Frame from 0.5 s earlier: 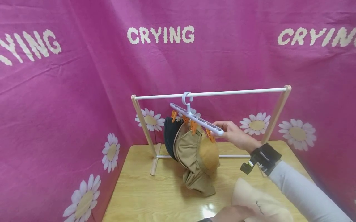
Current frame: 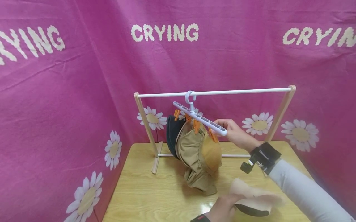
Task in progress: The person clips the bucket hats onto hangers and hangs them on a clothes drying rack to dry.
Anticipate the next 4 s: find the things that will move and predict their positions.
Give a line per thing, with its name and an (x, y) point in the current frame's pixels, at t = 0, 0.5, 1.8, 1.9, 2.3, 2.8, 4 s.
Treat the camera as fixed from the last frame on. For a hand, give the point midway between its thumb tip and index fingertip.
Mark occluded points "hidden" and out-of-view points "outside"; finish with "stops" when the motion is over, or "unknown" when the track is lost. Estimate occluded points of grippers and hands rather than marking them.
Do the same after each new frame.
cream bucket hat with black lining: hidden (245, 188) (223, 176) (223, 175) (220, 171) (220, 169) (215, 155)

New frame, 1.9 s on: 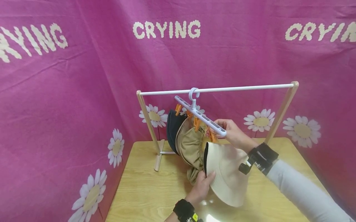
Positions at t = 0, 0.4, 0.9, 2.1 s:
cream bucket hat with black lining: (225, 172) (223, 168) (222, 166) (218, 152)
left hand: (218, 167) (216, 164) (216, 163) (220, 153)

